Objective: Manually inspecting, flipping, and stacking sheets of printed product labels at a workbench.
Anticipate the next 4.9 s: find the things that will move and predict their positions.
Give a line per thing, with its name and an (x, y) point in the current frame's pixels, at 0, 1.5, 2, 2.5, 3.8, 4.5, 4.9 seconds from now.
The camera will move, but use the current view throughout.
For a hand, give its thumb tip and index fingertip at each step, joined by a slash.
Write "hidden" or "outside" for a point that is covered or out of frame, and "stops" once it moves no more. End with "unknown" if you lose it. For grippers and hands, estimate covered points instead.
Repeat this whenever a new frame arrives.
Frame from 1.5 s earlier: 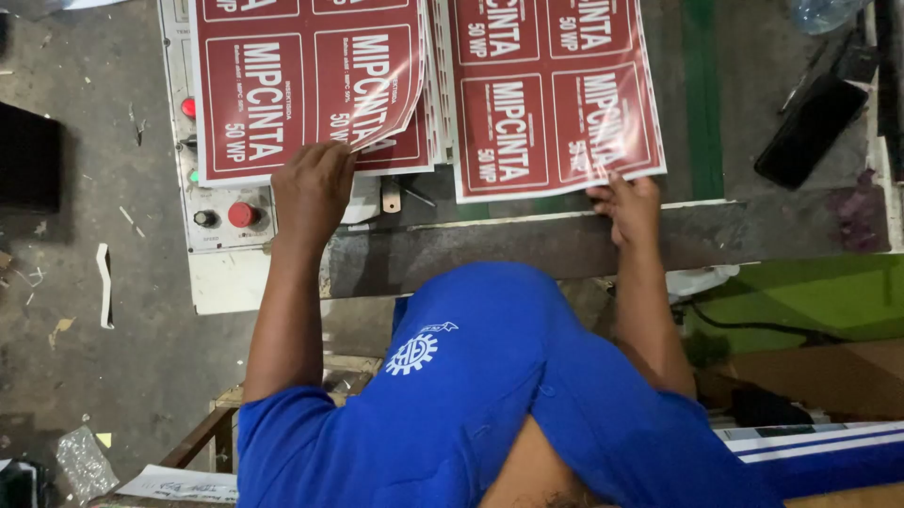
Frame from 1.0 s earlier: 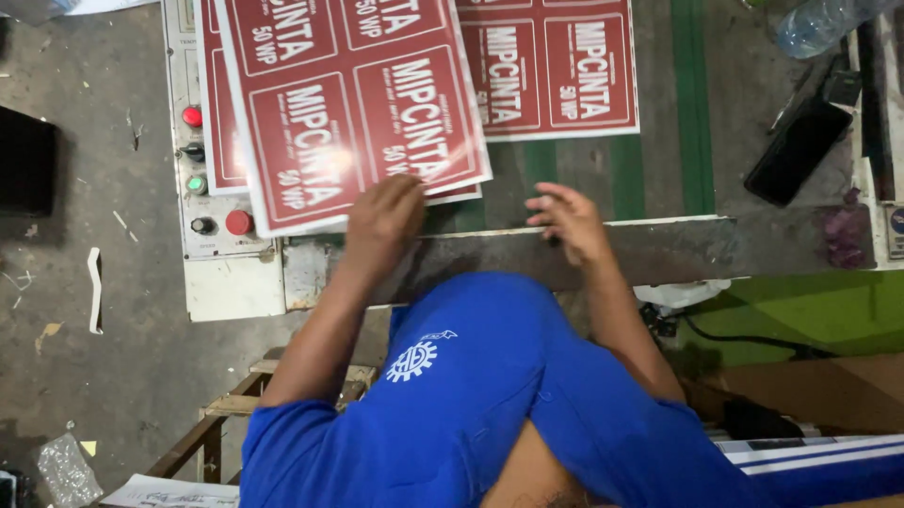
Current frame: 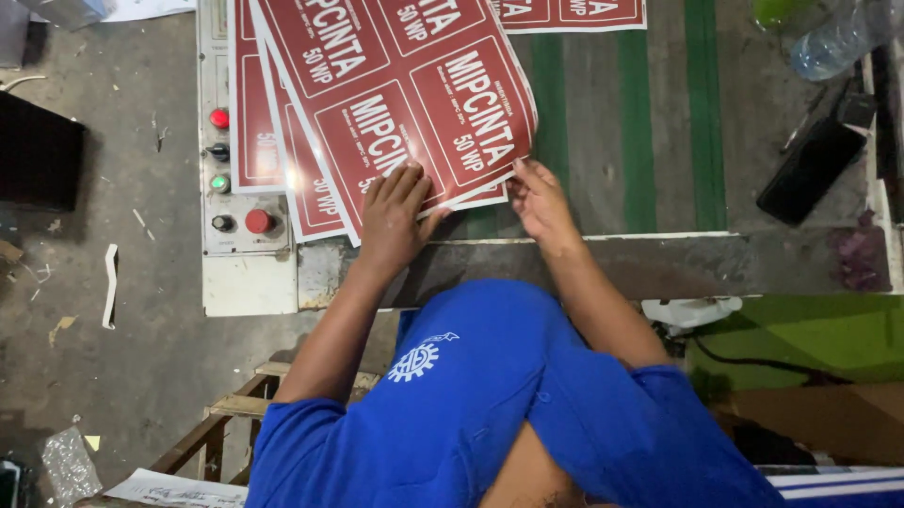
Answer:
red MIPCINTA label sheet: (395, 68) outside outside outside hidden hidden hidden
red MIPCINTA label sheet: (304, 169) (313, 80) (346, 76) (500, 80) outside hidden hidden
red MIPCINTA label sheet: hidden hidden (240, 145) (240, 145) (345, 43) (540, 56) (571, 69)
left hand: (444, 208)/(424, 178) (352, 200)/(350, 185) (406, 190)/(408, 170) (462, 193)/(449, 157) (420, 184)/(416, 175) (434, 186)/(413, 150) (406, 184)/(404, 170)
right hand: (520, 162)/(518, 164) (628, 66)/(651, 54) (516, 168)/(514, 145) (598, 172)/(603, 158) (553, 145)/(548, 134) (624, 176)/(621, 168) (643, 174)/(642, 167)

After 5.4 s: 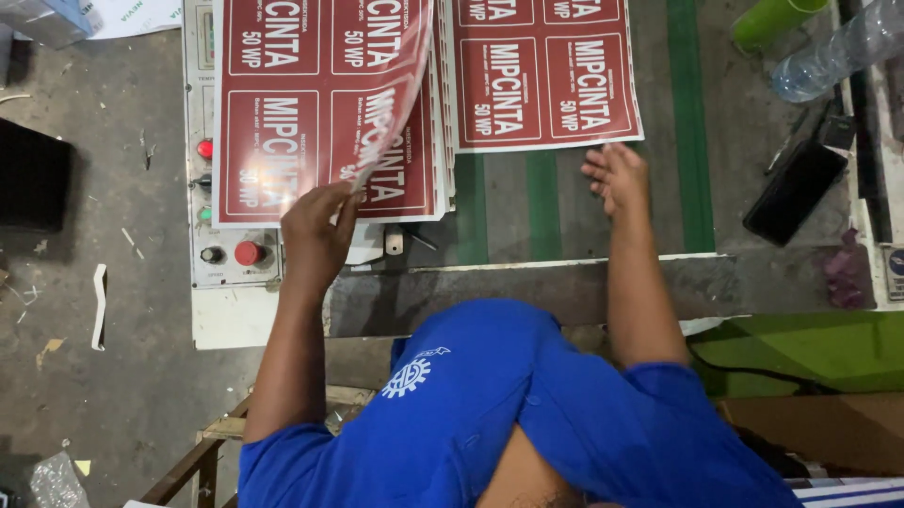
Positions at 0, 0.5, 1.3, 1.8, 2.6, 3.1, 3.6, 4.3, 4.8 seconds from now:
red MIPCINTA label sheet: (545, 49) (564, 34) hidden hidden hidden hidden hidden hidden hidden
red MIPCINTA label sheet: (325, 82) (388, 110) (559, 122) (545, 77) (574, 46) hidden hidden hidden hidden
red MIPCINTA label sheet: hidden (252, 111) (333, 79) (332, 83) (423, 111) (555, 120) (550, 93) (614, 44) (614, 44)
red MIPCINTA label sheet: hidden hidden hidden hidden (263, 111) (263, 111) (333, 84) (396, 119) (517, 126)
left hand: (360, 199)/(356, 190) (500, 233)/(494, 212) (384, 201)/(383, 190) (362, 190)/(356, 189) (510, 246)/(508, 219) (407, 228)/(395, 188) (389, 203)/(386, 195) (498, 235)/(492, 220) (424, 208)/(414, 186)
right hand: (607, 147)/(607, 142) (503, 219)/(490, 216) (644, 219)/(642, 210) (611, 161)/(608, 156) (515, 214)/(506, 201) (634, 226)/(631, 220) (610, 188)/(609, 180) (514, 235)/(500, 225) (621, 223)/(620, 215)

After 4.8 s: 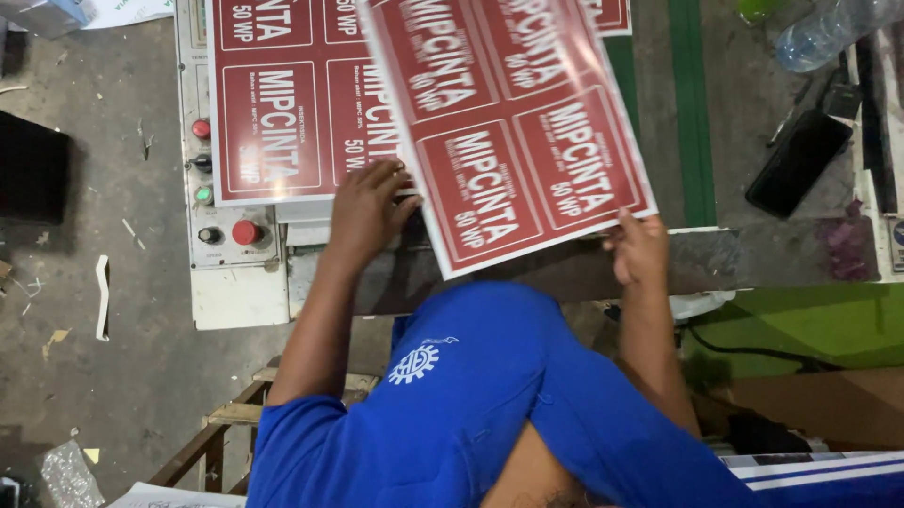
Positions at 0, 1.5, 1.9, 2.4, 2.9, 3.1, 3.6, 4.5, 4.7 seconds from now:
red MIPCINTA label sheet: (506, 113) (592, 44) (592, 44) hidden hidden hidden hidden hidden hidden
red MIPCINTA label sheet: (304, 68) (414, 107) (525, 105) (555, 121) (559, 44) (559, 44) (559, 44) hidden hidden
red MIPCINTA label sheet: hidden (256, 108) (256, 108) (330, 78) (323, 63) (356, 75) (437, 110) (553, 121) (551, 96)
red MIPCINTA label sheet: hidden hidden hidden hidden hidden (242, 106) (242, 106) (242, 106) (341, 70)
left hand: (417, 199)/(406, 178) (509, 233)/(504, 213) (412, 202)/(400, 180) (380, 190)/(378, 186) (373, 178)/(370, 174) (437, 206)/(432, 197) (447, 205)/(445, 190) (379, 197)/(374, 172) (368, 194)/(373, 179)
right hand: (620, 207)/(620, 200) (518, 218)/(510, 214) (610, 212)/(608, 205) (623, 232)/(622, 225) (611, 180)/(606, 176) (576, 198)/(570, 188) (561, 204)/(556, 195) (624, 231)/(621, 224) (614, 195)/(611, 190)

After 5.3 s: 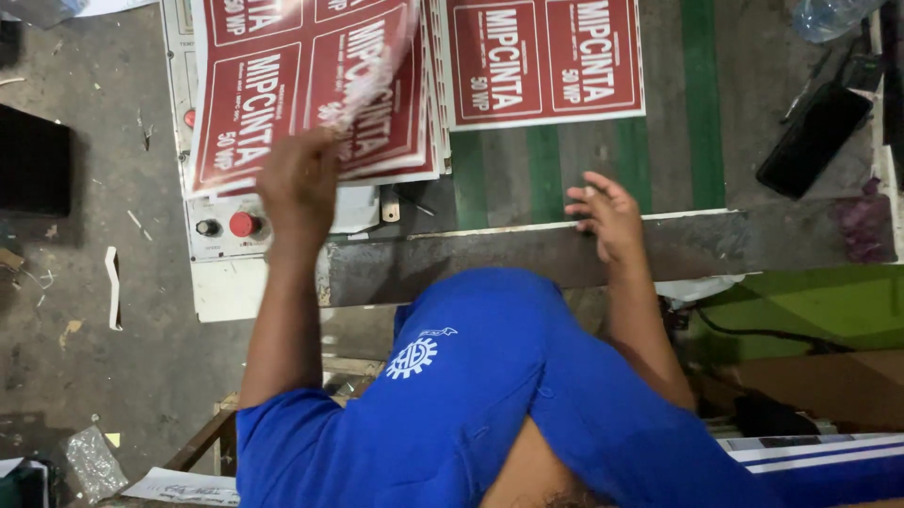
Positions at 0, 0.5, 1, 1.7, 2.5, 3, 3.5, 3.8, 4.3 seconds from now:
red MIPCINTA label sheet: (311, 63) (428, 91) (557, 119) (549, 57) (584, 26) hidden hidden hidden hidden
red MIPCINTA label sheet: hidden (251, 91) (314, 59) (318, 61) (427, 94) (563, 111) (554, 83) (552, 53) (579, 45)
red MIPCINTA label sheet: hidden hidden hidden hidden (271, 112) (271, 112) (327, 71) (326, 68) (397, 87)
left hand: (335, 142)/(332, 141) (486, 217)/(480, 194) (365, 187)/(365, 167) (341, 163)/(337, 155) (497, 226)/(488, 197) (386, 199)/(385, 176) (370, 181)/(367, 174) (364, 179)/(360, 171) (478, 210)/(479, 190)
right hand: (591, 191)/(589, 175) (538, 191)/(535, 177) (636, 221)/(633, 216) (608, 141)/(607, 136) (542, 191)/(539, 176) (649, 212)/(649, 205) (626, 182)/(627, 175) (619, 148)/(618, 145) (509, 212)/(497, 200)

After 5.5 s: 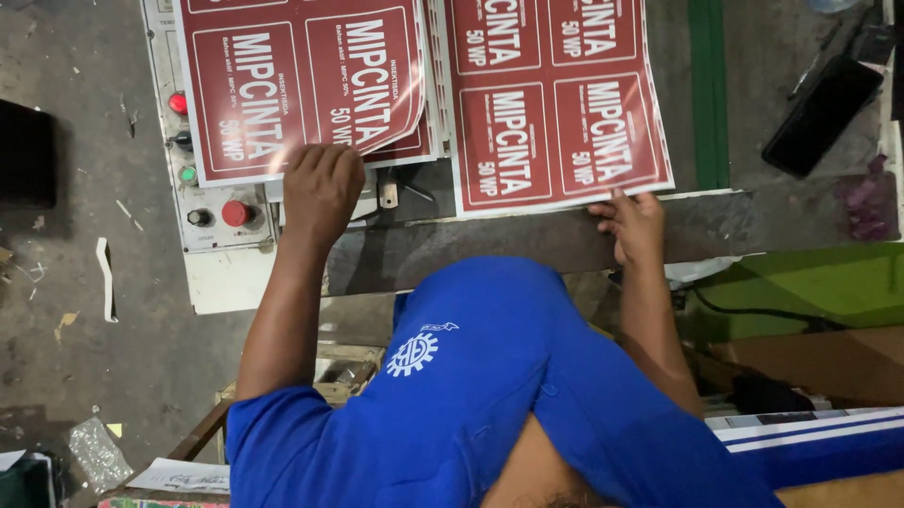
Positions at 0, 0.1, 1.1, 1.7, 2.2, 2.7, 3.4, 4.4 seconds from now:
red MIPCINTA label sheet: (548, 78) (546, 59) (576, 6) hidden hidden hidden hidden hidden
red MIPCINTA label sheet: (299, 45) (298, 44) (401, 74) (562, 95) (544, 56) (546, 40) (546, 40) hidden
red MIPCINTA label sheet: hidden hidden (227, 89) (298, 52) (300, 51) (297, 63) (479, 59) (547, 42)
red MIPCINTA label sheet: hidden hidden hidden hidden hidden (352, 98) (352, 98) (307, 58)
left hand: (355, 159)/(352, 159) (345, 152)/(340, 158) (481, 205)/(480, 186) (352, 173)/(350, 157) (333, 154)/(325, 152) (278, 126)/(273, 126) (444, 194)/(440, 173) (342, 171)/(341, 156)
right hand: (616, 188)/(614, 182) (610, 162)/(608, 161) (524, 176)/(516, 167) (643, 203)/(637, 195) (618, 154)/(613, 150) (587, 172)/(587, 153) (580, 170)/(582, 158) (612, 138)/(609, 133)

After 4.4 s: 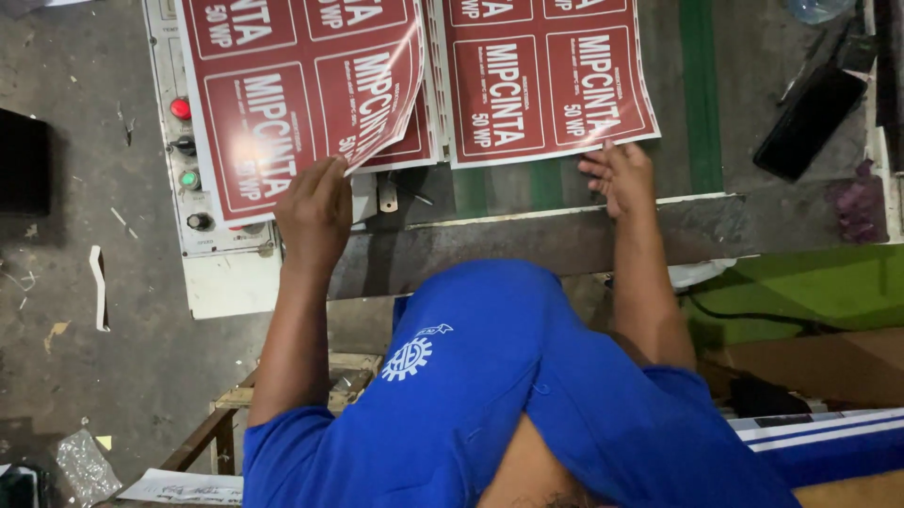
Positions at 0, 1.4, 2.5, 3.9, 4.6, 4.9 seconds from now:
red MIPCINTA label sheet: (308, 63) (564, 106) (577, 43) hidden hidden hidden
red MIPCINTA label sheet: hidden (306, 53) (392, 83) (547, 63) (586, 42) hidden
red MIPCINTA label sheet: hidden hidden (237, 100) (306, 57) (427, 79) (522, 79)
left hand: (341, 174)/(340, 160) (361, 164)/(360, 157) (488, 204)/(483, 185) (305, 130)/(299, 125) (499, 216)/(494, 187) (413, 191)/(395, 157)
right hand: (608, 143)/(605, 138) (646, 211)/(645, 203) (505, 193)/(496, 177) (622, 152)/(619, 149) (526, 184)/(524, 167) (604, 186)/(608, 173)

